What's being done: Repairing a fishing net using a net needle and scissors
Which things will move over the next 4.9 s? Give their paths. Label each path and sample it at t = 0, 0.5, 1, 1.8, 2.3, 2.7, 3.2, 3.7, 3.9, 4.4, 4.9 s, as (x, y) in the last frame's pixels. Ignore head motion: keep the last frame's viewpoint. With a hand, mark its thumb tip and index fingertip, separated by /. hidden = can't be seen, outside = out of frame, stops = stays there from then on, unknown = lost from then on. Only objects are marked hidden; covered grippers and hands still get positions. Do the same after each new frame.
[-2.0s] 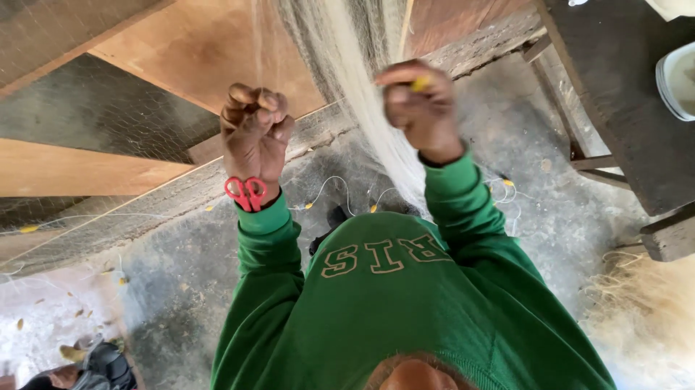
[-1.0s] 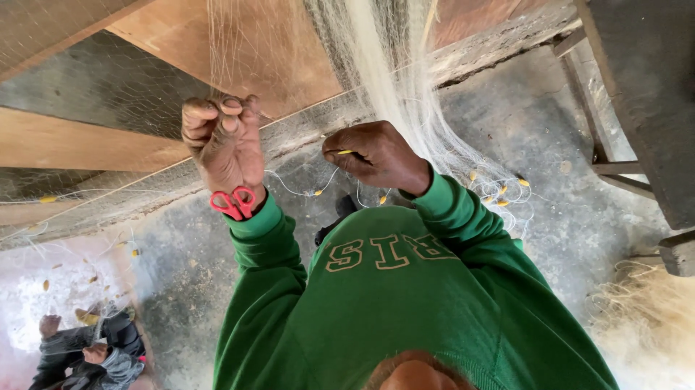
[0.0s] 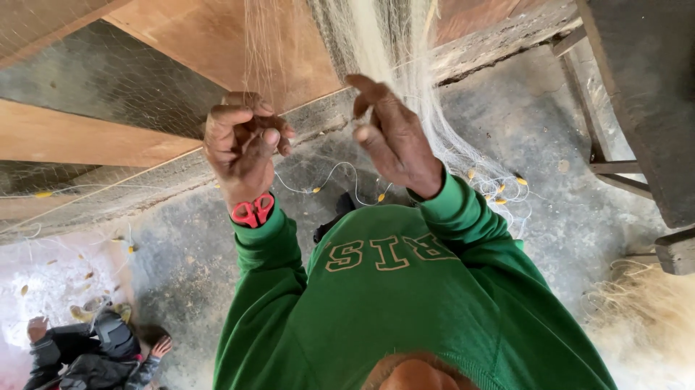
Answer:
yellow net needle: (320, 138) (292, 122) (306, 128) (340, 238) (322, 208) (307, 182) (287, 149) (371, 122) (383, 114) (355, 175) (326, 236)
white nylon fishing net: (375, 65) (366, 69) (377, 61) (384, 68) (367, 69) (366, 66) (365, 64) (376, 68) (370, 65) (365, 97) (367, 80)
left hand: (271, 131)/(250, 116) (271, 138)/(255, 119) (299, 133)/(284, 124) (295, 123)/(256, 98) (226, 100)/(253, 96) (236, 99)/(260, 106) (251, 107)/(292, 102) (258, 116)/(238, 108) (245, 127)/(215, 108) (256, 127)/(228, 118) (267, 144)/(240, 124)
right hand: (355, 131)/(346, 98) (310, 119)/(289, 105) (307, 130)/(304, 124) (328, 268)/(300, 222) (333, 164)/(306, 155) (305, 111)/(260, 91) (297, 134)/(304, 141) (362, 122)/(364, 121) (353, 142)/(349, 143) (328, 27)/(365, 42) (328, 267)/(282, 237)

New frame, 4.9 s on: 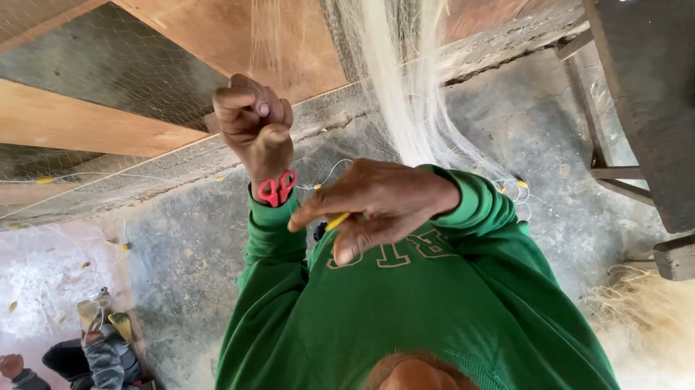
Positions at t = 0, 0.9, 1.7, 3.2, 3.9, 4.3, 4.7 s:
yellow net needle: (338, 221) (280, 112) (370, 118) (333, 119) (332, 131) (356, 78) (304, 62)
white nylon fishing net: (382, 67) (373, 60) (385, 67) (392, 63) (390, 60) (390, 12) (399, 42)
left hand: (280, 128)/(253, 107) (228, 151)/(251, 106) (253, 103)/(253, 101) (245, 106)/(224, 102) (236, 107)/(226, 89) (249, 119)/(238, 109) (255, 123)/(244, 106)
right hand: (339, 252)/(293, 221) (287, 112)/(296, 105) (366, 134)/(353, 120) (309, 115)/(292, 100) (319, 125)/(317, 121) (360, 80)/(336, 56) (311, 62)/(322, 67)

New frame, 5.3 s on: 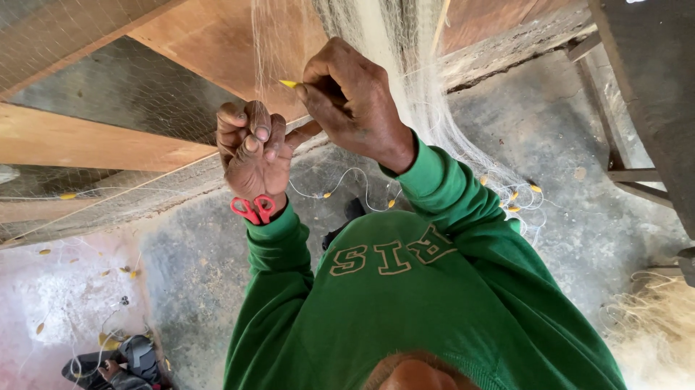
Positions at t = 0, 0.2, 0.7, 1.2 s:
yellow net needle: (291, 85) (290, 85) (447, 108) (338, 214)
left hand: (257, 141)/(243, 127) (265, 136)/(255, 124) (261, 133)/(246, 115) (298, 129)/(277, 121)
right hand: (299, 83)/(312, 89) (292, 88)/(291, 65) (437, 111)/(423, 107) (321, 236)/(298, 198)

